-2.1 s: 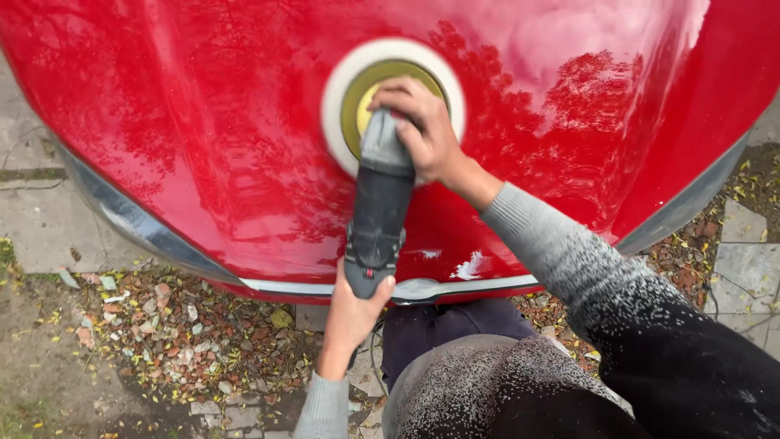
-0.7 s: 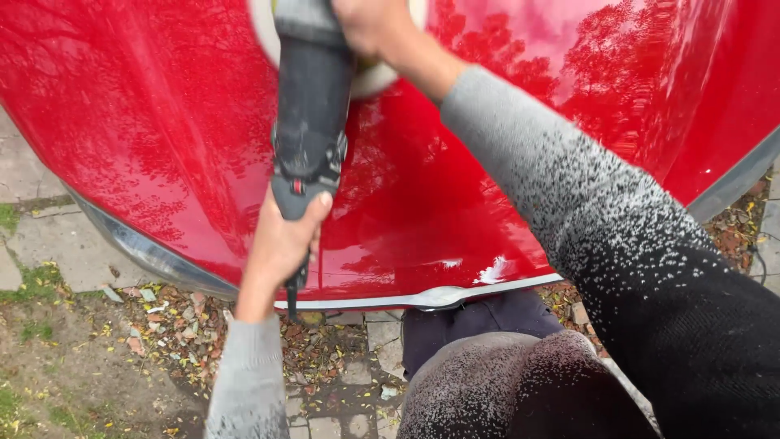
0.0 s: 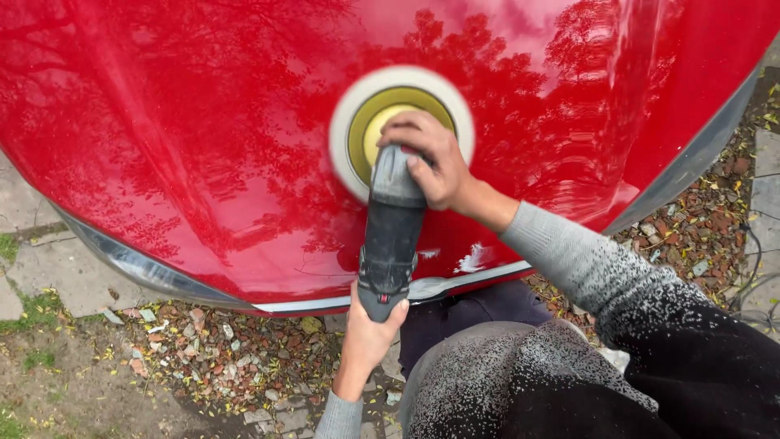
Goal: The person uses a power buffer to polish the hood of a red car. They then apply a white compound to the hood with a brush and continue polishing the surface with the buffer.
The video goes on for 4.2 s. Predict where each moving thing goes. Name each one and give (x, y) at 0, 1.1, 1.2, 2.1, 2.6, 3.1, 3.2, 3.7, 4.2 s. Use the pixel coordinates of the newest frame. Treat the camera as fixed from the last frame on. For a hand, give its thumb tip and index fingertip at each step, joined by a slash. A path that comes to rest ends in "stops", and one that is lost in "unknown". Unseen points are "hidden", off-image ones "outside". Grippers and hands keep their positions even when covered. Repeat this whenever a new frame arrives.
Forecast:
gray and black power buffer with round pad: (397, 193) (428, 167) (444, 196) (502, 44) (555, 227) (434, 288) (413, 292) (443, 278) (559, 247)
left hand: (405, 303)/(376, 274) (423, 283)/(397, 257) (434, 301)/(406, 266) (505, 160)/(472, 148) (516, 322)/(477, 274) (443, 370)/(415, 341) (433, 370)/(408, 346) (460, 359)/(437, 338) (538, 343)/(504, 314)
right hand: (411, 167)/(388, 144) (453, 136)/(430, 111) (473, 167)/(451, 142) outside (604, 201)/(579, 183) (444, 274)/(429, 257) (420, 281)/(405, 267) (452, 269)/(435, 257) (602, 228)/(573, 215)

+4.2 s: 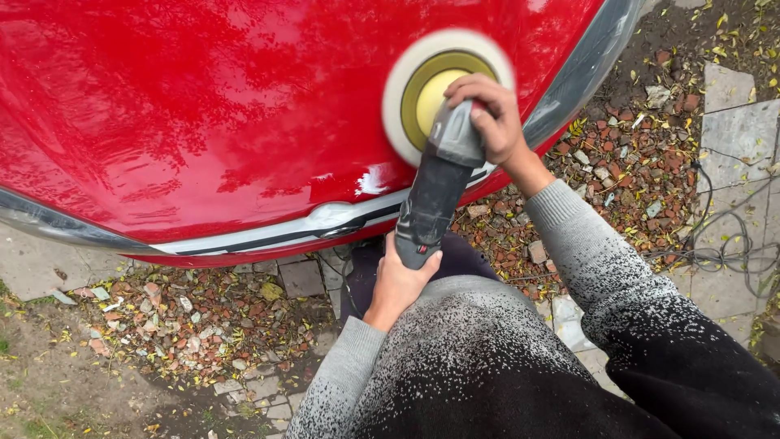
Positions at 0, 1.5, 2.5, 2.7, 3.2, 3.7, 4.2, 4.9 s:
gray and black power buffer with round pad: (447, 149) (364, 157) (273, 203) (241, 215) (302, 187) (428, 154) (410, 189) (388, 193)
left hand: (438, 256)/(409, 233) (375, 260)/(353, 241) (245, 300)/(235, 262) (217, 310)/(206, 276) (248, 281)/(236, 248) (355, 223)/(343, 176) (318, 247)/(307, 196) (294, 263)/(290, 205)
right hand: (476, 115)/(455, 109) (364, 120)/(349, 115) (294, 181)/(289, 161) (245, 195)/(246, 179) (308, 156)/(328, 140) unknown

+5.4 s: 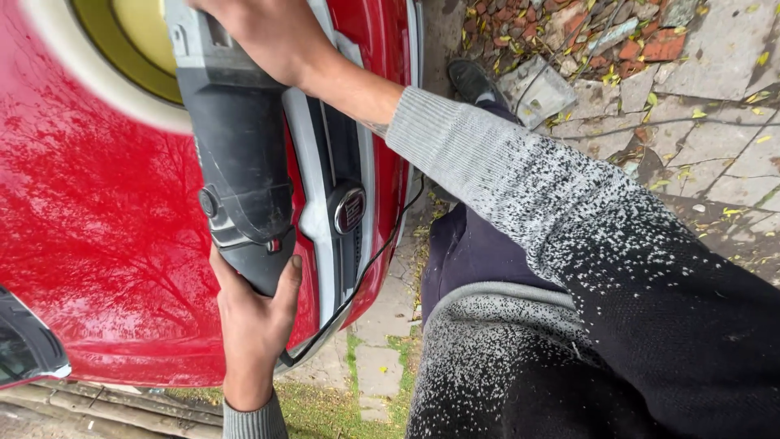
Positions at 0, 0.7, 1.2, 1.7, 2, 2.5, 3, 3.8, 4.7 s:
gray and black power buffer with round pad: (225, 91) (280, 323) (294, 362) (244, 288) (185, 195) (234, 253) (282, 358) (206, 203) (260, 313)
left hand: (297, 266)/(222, 232) (307, 419)/(251, 394) outside/(290, 432) (287, 385)/(250, 361) (259, 313)/(223, 285) (278, 356)/(246, 331) (322, 415)/(300, 396) (277, 324)/(247, 302) (328, 374)/(309, 358)
right hand: (195, 12)/(205, 33) (297, 305)/(290, 279) (279, 357)/(278, 332) (216, 285)/(220, 256) (101, 143)/(113, 107) (186, 239)/(193, 206) (251, 384)/(252, 361) (133, 163)/(140, 126) (199, 329)/(200, 304)

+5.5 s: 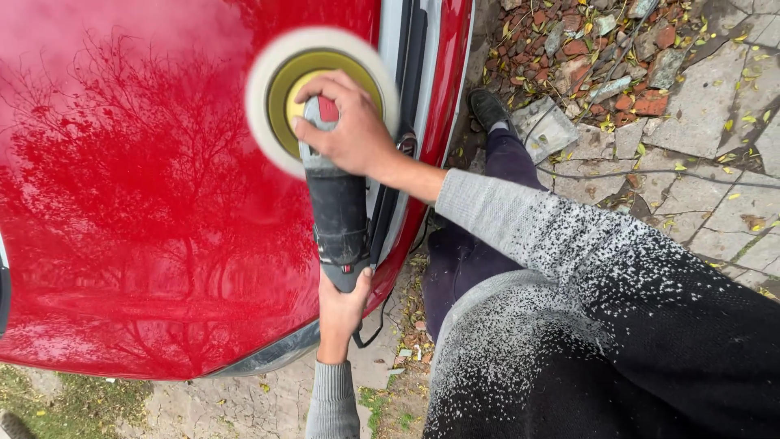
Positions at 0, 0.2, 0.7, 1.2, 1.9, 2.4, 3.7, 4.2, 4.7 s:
gray and black power buffer with round pad: (333, 161) (337, 85) outside (325, 163) (320, 161) outside (283, 226) (314, 34) outside
left hand: (367, 271)/(349, 254) (374, 214)/(354, 197) (387, 120)/(359, 108) (371, 267)/(355, 252) (380, 265)/(356, 247) (371, 115)/(345, 106) (368, 296)/(359, 289) (399, 154)/(376, 150) (393, 119)/(365, 117)
right hand: (298, 126)/(302, 108) (298, 29)/(302, 13) outside (287, 123)/(289, 106) (272, 119)/(272, 104) outside (232, 210)/(231, 195) outside outside

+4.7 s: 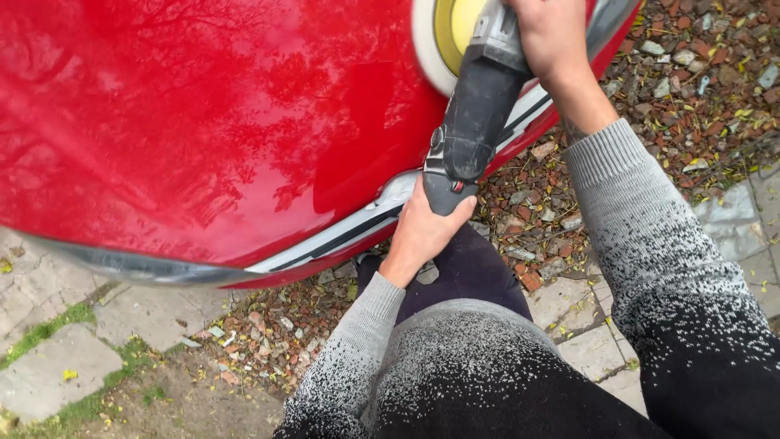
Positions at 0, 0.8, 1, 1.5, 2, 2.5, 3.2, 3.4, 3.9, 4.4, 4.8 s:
gray and black power buffer with round pad: (487, 67) (287, 226) (311, 225) (478, 110) (432, 132) (258, 276) (358, 213) (380, 197) (487, 95) (473, 80) (385, 170)
left hand: (472, 203)/(442, 175) (313, 323)/(301, 293) (326, 326)/(313, 294) (455, 240)/(429, 209) (402, 248)/(377, 210) (235, 359)/(221, 328) (290, 318)/(247, 289) (303, 293)/(264, 256) (404, 194)/(376, 151) (418, 177)/(393, 141) (297, 252)/(262, 213)
right hand: (507, 2)/outside (263, 184)/(271, 168) (297, 191)/(302, 175) (498, 48)/(501, 41) unknown

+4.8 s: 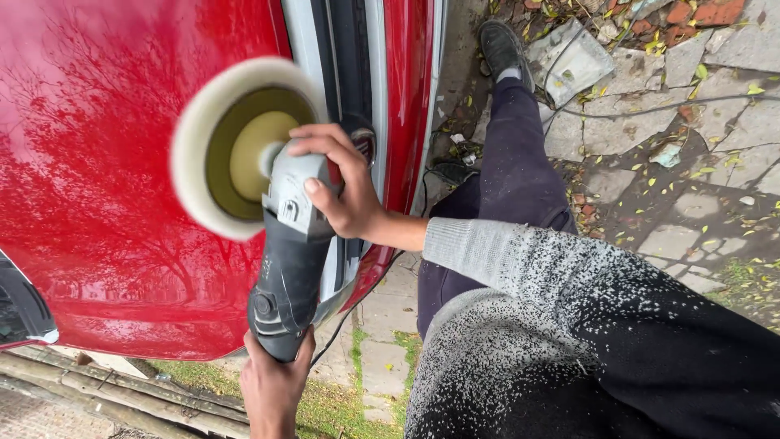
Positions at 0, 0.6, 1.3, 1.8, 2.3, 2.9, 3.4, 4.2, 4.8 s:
gray and black power buffer with round pad: (283, 217) (319, 303) (456, 294) (418, 235) (437, 209) (421, 320) (418, 326) (459, 177) outside
left hand: (308, 333)/(257, 328) (383, 398)/(332, 393) (621, 348)/(616, 340) (624, 275)/(584, 269) (644, 282)/(597, 268) (551, 307)/(538, 305) (548, 311)/(537, 309) (704, 135)/(637, 170) outside
right hand: (309, 185)/(295, 153) (304, 284)/(295, 260) (383, 329)/(374, 300) (355, 260)/(342, 239) (368, 218)/(354, 196) (375, 357)/(361, 345) (374, 369)/(360, 355) (384, 223)/(363, 207) outside

